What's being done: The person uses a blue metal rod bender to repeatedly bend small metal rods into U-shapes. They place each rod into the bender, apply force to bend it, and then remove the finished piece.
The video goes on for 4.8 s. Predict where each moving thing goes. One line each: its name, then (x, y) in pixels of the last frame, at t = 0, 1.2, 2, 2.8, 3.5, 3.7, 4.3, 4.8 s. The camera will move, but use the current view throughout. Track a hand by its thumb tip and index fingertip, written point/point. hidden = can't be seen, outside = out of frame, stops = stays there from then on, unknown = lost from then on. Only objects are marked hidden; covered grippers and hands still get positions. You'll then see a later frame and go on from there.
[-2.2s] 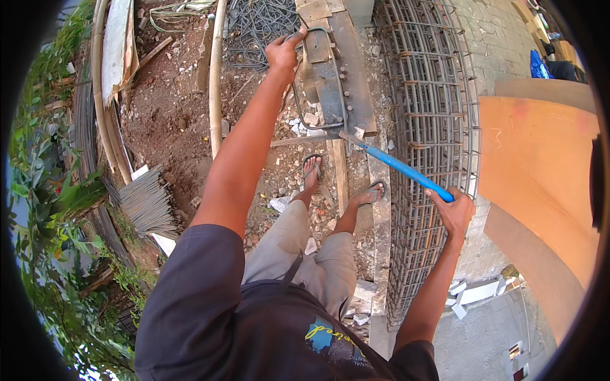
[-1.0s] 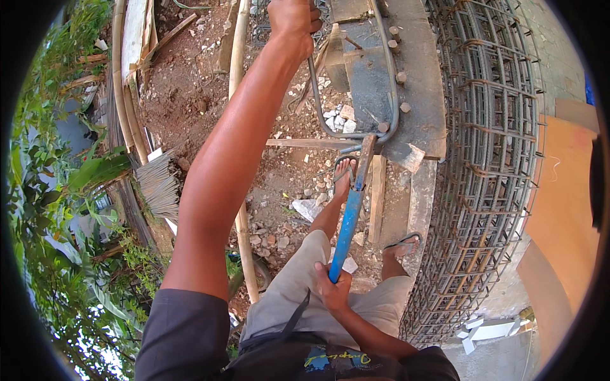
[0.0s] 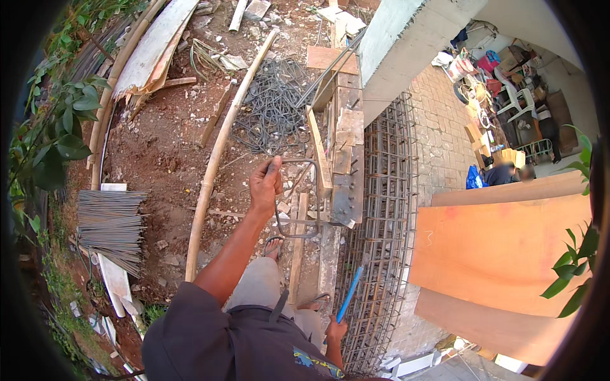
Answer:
blue metal rod bender: (353, 288) (324, 303) (332, 290) (367, 296) (361, 299) (363, 295) (373, 258) (375, 234)
small steel rod: hidden (318, 57) (342, 201) (338, 212) (342, 212) (342, 211) stops
left hand: (277, 159)/(283, 164) (296, 92)/(295, 90) (343, 271)/(349, 249) (339, 280)/(342, 271) (341, 271)/(338, 267) (340, 272)/(339, 267) (339, 274)/(338, 276) (338, 277)/(338, 282)
right hand: (332, 316)/(331, 322) (309, 328)/(311, 335) (332, 318)/(339, 320) (366, 317)/(364, 318) (366, 320)/(370, 320) (367, 318)/(370, 320) (377, 289)/(378, 291) (393, 255)/(398, 259)

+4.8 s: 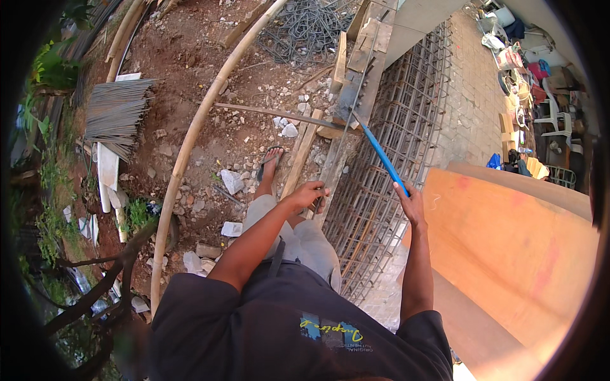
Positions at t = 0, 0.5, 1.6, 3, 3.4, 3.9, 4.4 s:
blue metal rod bender: (382, 155) (385, 146) (327, 169) (301, 148) (339, 166) (406, 178) (367, 164)
small steel rod: (351, 112) (350, 113) (352, 120) (347, 118) (359, 110) (386, 90) (355, 106)
left hand: (328, 190)/(326, 196) (328, 190)/(326, 196) (269, 129)/(254, 134) (275, 93)/(263, 90) (307, 101)/(296, 94) (273, 74)/(254, 66) (313, 79)/(303, 75)
right hand: (396, 185)/(400, 195) (405, 172)/(412, 179) (313, 196)/(305, 210) (263, 163)/(260, 179) (318, 198)/(316, 205) (377, 194)/(376, 179) (342, 172)/(346, 170)

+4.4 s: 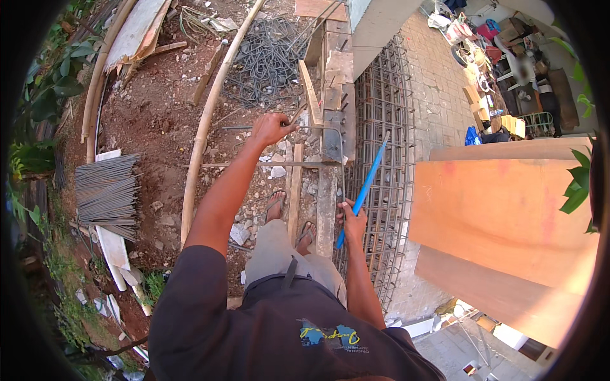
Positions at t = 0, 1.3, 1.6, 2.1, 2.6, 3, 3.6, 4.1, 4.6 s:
blue metal rod bender: (364, 190) (376, 182) (369, 181) (332, 198) (340, 198) (327, 203) (311, 201) (309, 205) (315, 196)
small steel rod: (341, 143) (334, 134) (333, 134) (333, 136) (334, 134) (334, 130) (344, 131) stops
left hand: (298, 129)/(286, 125) (298, 120)/(279, 117) (297, 120)/(277, 117) (294, 120)/(278, 122) (295, 120)/(276, 116) (292, 119)/(278, 117) (300, 152)/(306, 118) (295, 143)/(307, 120) (295, 147)/(305, 116)
right hand: (345, 205)/(347, 201) (389, 193)/(399, 203) (391, 200)/(399, 211) (335, 228)/(337, 245) (344, 233)/(345, 246) (323, 241)/(328, 251) (278, 230)/(283, 240) (271, 224)/(273, 233) (292, 231)/(294, 240)

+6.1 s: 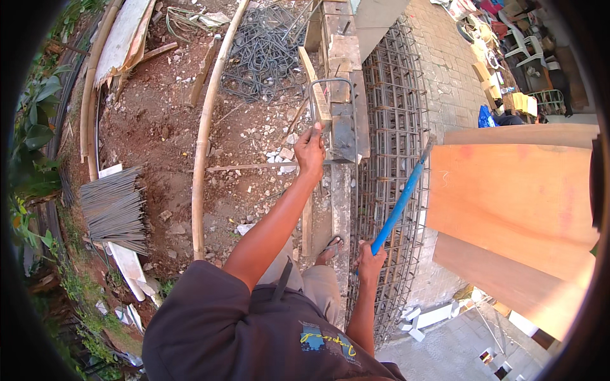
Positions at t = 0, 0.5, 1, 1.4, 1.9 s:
blue metal rod bender: (402, 200) (378, 215) (384, 191) (387, 176) (376, 184)
small steel rod: (352, 100) (352, 105) (345, 102) (344, 100) (338, 104)
left hand: (318, 125)/(325, 126) (329, 86)/(326, 97) (331, 75)/(322, 83) (331, 74)/(319, 80) (326, 73)/(319, 83)
right hand: (363, 243)/(364, 251) (348, 258)/(349, 264) (407, 215)/(412, 224) (414, 193)/(422, 201) (397, 207)/(407, 214)

